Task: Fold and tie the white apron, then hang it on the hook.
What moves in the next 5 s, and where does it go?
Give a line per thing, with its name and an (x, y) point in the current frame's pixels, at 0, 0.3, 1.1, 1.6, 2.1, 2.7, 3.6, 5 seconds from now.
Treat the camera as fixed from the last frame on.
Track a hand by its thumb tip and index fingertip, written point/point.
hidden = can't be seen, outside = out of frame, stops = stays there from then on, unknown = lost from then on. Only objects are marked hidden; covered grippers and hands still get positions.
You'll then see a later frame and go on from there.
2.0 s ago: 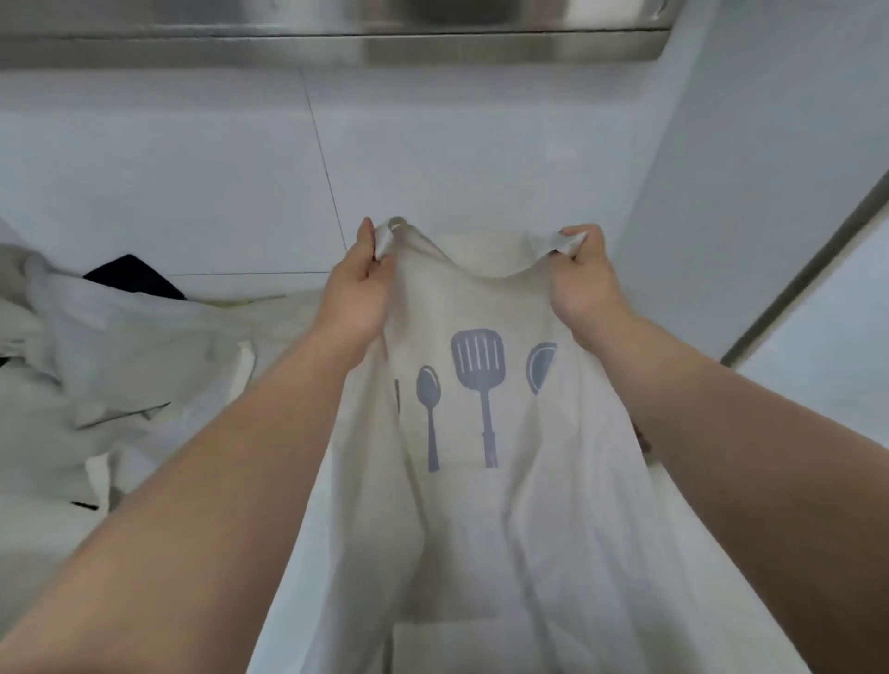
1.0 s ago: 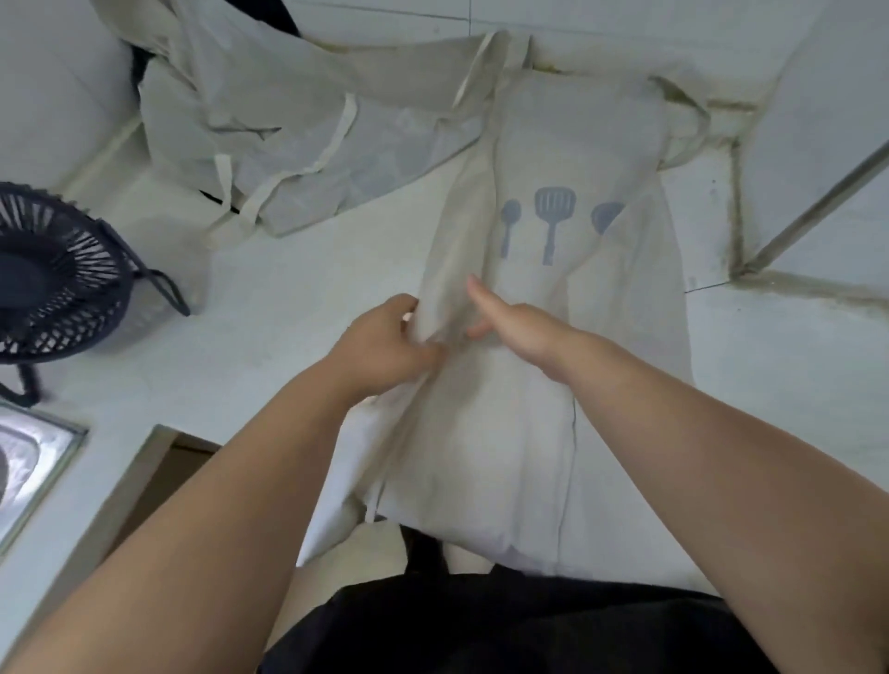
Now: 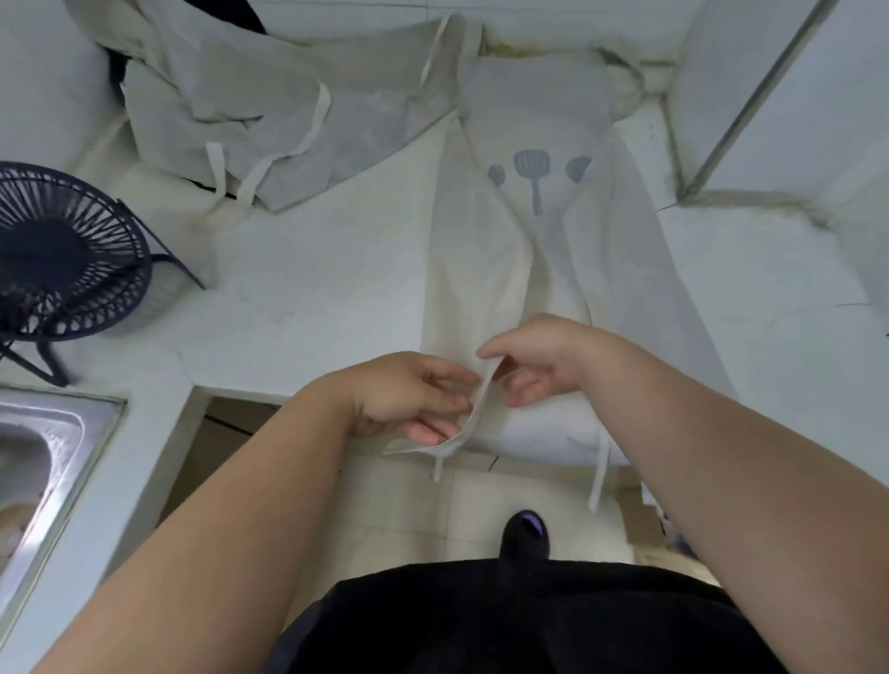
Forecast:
white apron with utensil print: (542, 271) (540, 289) (533, 316) (525, 314) (516, 316) (521, 276) (519, 271) (549, 265)
left hand: (465, 404)/(483, 390) (441, 434)/(429, 451) (443, 412)/(431, 421) (416, 470)/(414, 458) (416, 461)/(414, 457) (419, 305)/(419, 312) (444, 257)/(448, 245) (579, 216)/(593, 215)
right hand: (475, 355)/(486, 360) (491, 425)/(499, 425) (510, 451)/(507, 437) (511, 466)/(522, 461) (504, 460)/(511, 467) (539, 300)/(548, 307) (490, 206)/(484, 211) (589, 225)/(604, 219)

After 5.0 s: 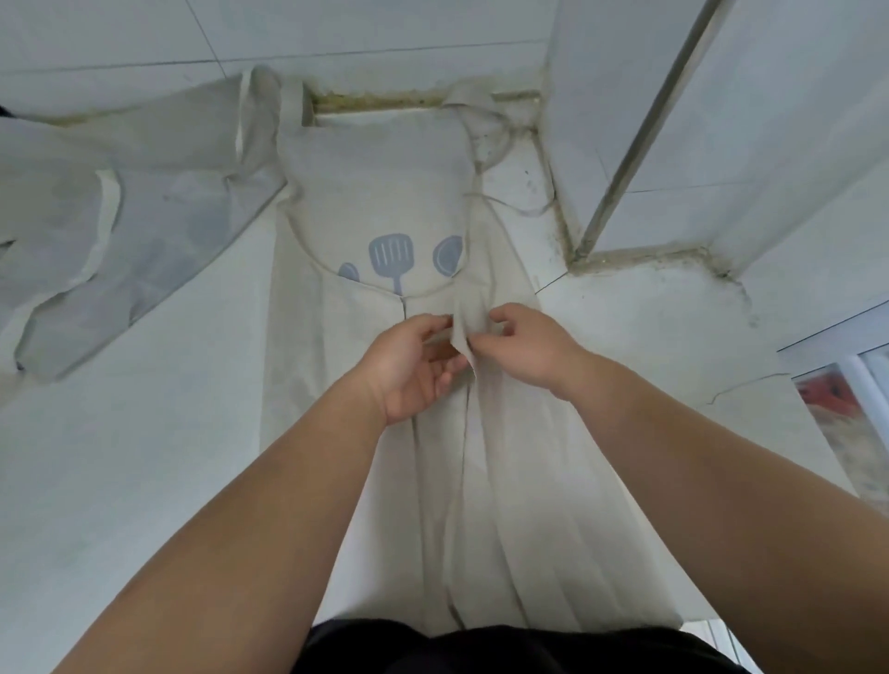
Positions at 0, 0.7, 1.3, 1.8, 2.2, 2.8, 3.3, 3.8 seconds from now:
white apron with utensil print: (431, 382) (410, 378) (409, 395) (398, 403) (398, 409) (402, 463) (426, 519) (430, 519)
left hand: (451, 328)/(466, 326) (347, 352)/(351, 329) (407, 502)/(393, 431) (420, 524)/(401, 431) (451, 551)/(418, 499) (427, 560)/(432, 519) (590, 593)/(613, 587) (554, 590)/(584, 540)
right hand: (466, 333)/(487, 306) (429, 390)/(453, 367) (488, 468)/(494, 488) (417, 433)/(432, 449) (463, 493)/(442, 446) (592, 626)/(585, 638) (587, 673)/outside outside/(582, 665)

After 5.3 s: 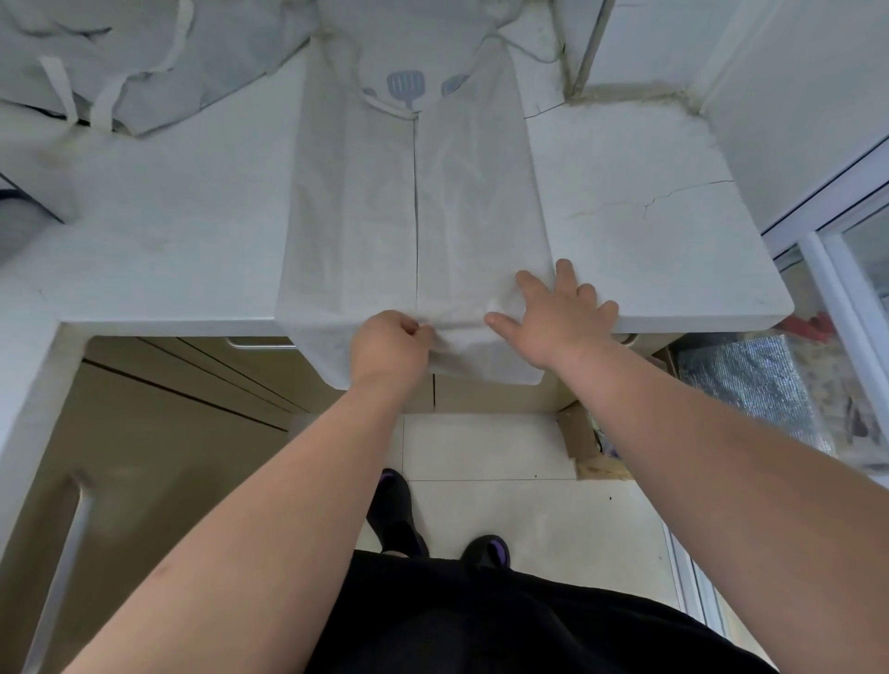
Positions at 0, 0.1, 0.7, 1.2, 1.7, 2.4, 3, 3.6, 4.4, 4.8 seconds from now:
white apron with utensil print: (417, 195) (415, 194) (419, 194) (418, 184) (418, 176) (420, 155) (417, 158) (419, 161) (418, 174) (414, 169)
left hand: (421, 323)/(418, 337) (423, 320)/(410, 334) (408, 288)/(399, 294) (417, 293)/(400, 259) (379, 159)/(379, 154) (378, 96)/(383, 96) (250, 116)/(220, 86) (385, 132)/(367, 98) (396, 148)/(372, 126) (453, 206)/(435, 167)
right hand: (491, 308)/(516, 274) (491, 307)/(499, 271) (465, 313)/(471, 283) (480, 291)/(486, 257) (442, 147)/(456, 138) (436, 96)/(429, 92) (438, 94)/(448, 91) (528, 120)/(546, 81) (433, 139)/(443, 108) (482, 210)/(508, 181)

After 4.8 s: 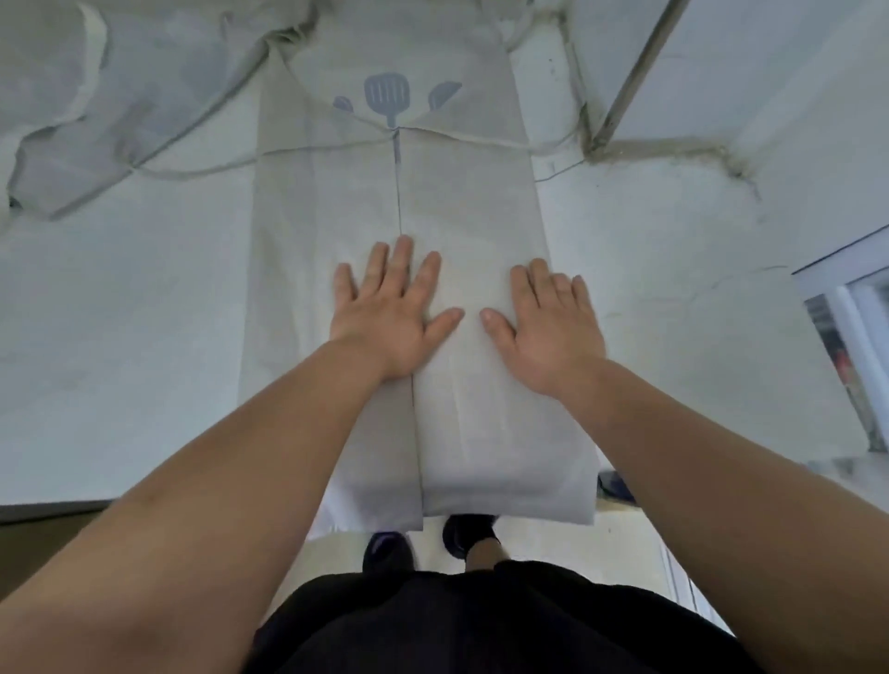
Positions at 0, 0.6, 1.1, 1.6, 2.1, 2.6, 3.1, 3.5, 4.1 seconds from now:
white apron with utensil print: (406, 257) (392, 280) (395, 294) (403, 318) (400, 325) (385, 302) (387, 267) (388, 254) (384, 250)
left hand: (456, 306)/(431, 249) (436, 408)/(426, 344) (404, 391)/(379, 330) (263, 448)/(244, 467) (226, 484)/(254, 479) (235, 445)/(208, 503) (226, 389)/(207, 443) (271, 389)/(242, 349) (341, 453)/(314, 357)
right hand: (492, 311)/(520, 266) (525, 363)/(547, 348) (556, 410)/(576, 372) (561, 428)/(602, 369) (559, 426)/(544, 425) (540, 421)/(587, 452) (559, 385)/(588, 436) (542, 376)/(566, 348) (464, 426)/(484, 361)

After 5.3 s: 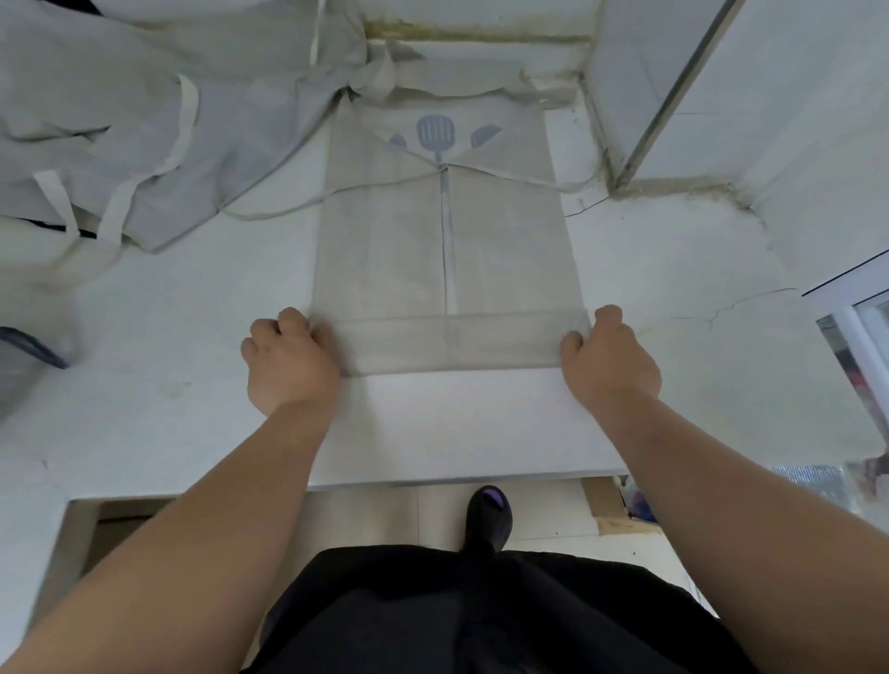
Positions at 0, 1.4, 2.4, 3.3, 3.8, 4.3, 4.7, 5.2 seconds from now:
white apron with utensil print: (447, 233) (453, 205) (452, 205) (433, 214) (417, 209) (415, 211) (413, 230) (389, 241)
left hand: (309, 324)/(294, 325) (427, 290)/(437, 257) (410, 288)/(393, 307) (445, 296)/(419, 258) (342, 287)/(331, 262) (374, 259)/(356, 239) (339, 273)/(317, 246) (325, 297)/(332, 280)
right hand: (585, 328)/(604, 323) (537, 291)/(531, 258) (522, 293)/(523, 288) (478, 281)/(475, 243) (478, 259)/(489, 241) (493, 214)/(490, 197) (534, 237)/(533, 235) (478, 265)/(482, 275)

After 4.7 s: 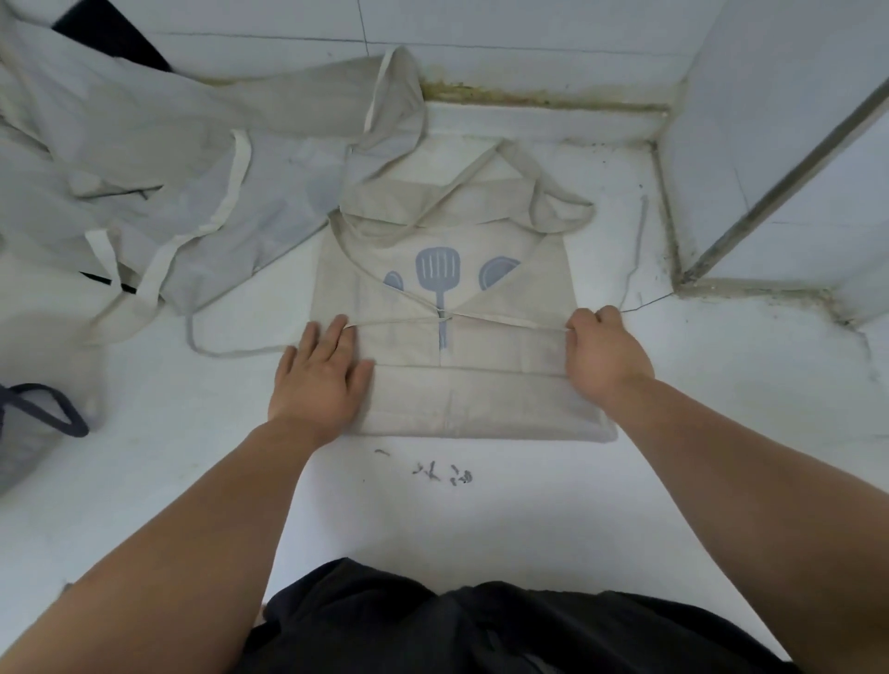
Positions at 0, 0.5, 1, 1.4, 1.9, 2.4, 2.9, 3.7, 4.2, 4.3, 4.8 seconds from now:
white apron with utensil print: (447, 313) (418, 330) (418, 324) (414, 328) (412, 303) (426, 295) (424, 294) (427, 330) stops
left hand: (364, 355)/(346, 319) (344, 386)/(355, 362) (314, 390)/(311, 372) (416, 446)/(405, 372) (335, 383)/(359, 374) (315, 314)/(298, 325) (439, 367)/(438, 316) (375, 370)/(370, 382) (395, 356)/(398, 309) (393, 358)/(392, 311) (403, 366)/(400, 314)
right hand: (580, 333)/(579, 327) (512, 368)/(516, 374) (518, 372)/(519, 363) (448, 432)/(471, 364) (475, 410)/(477, 377) (506, 332)/(541, 322) (444, 350)/(456, 308) (481, 390)/(483, 379) (479, 360)/(493, 316) stops

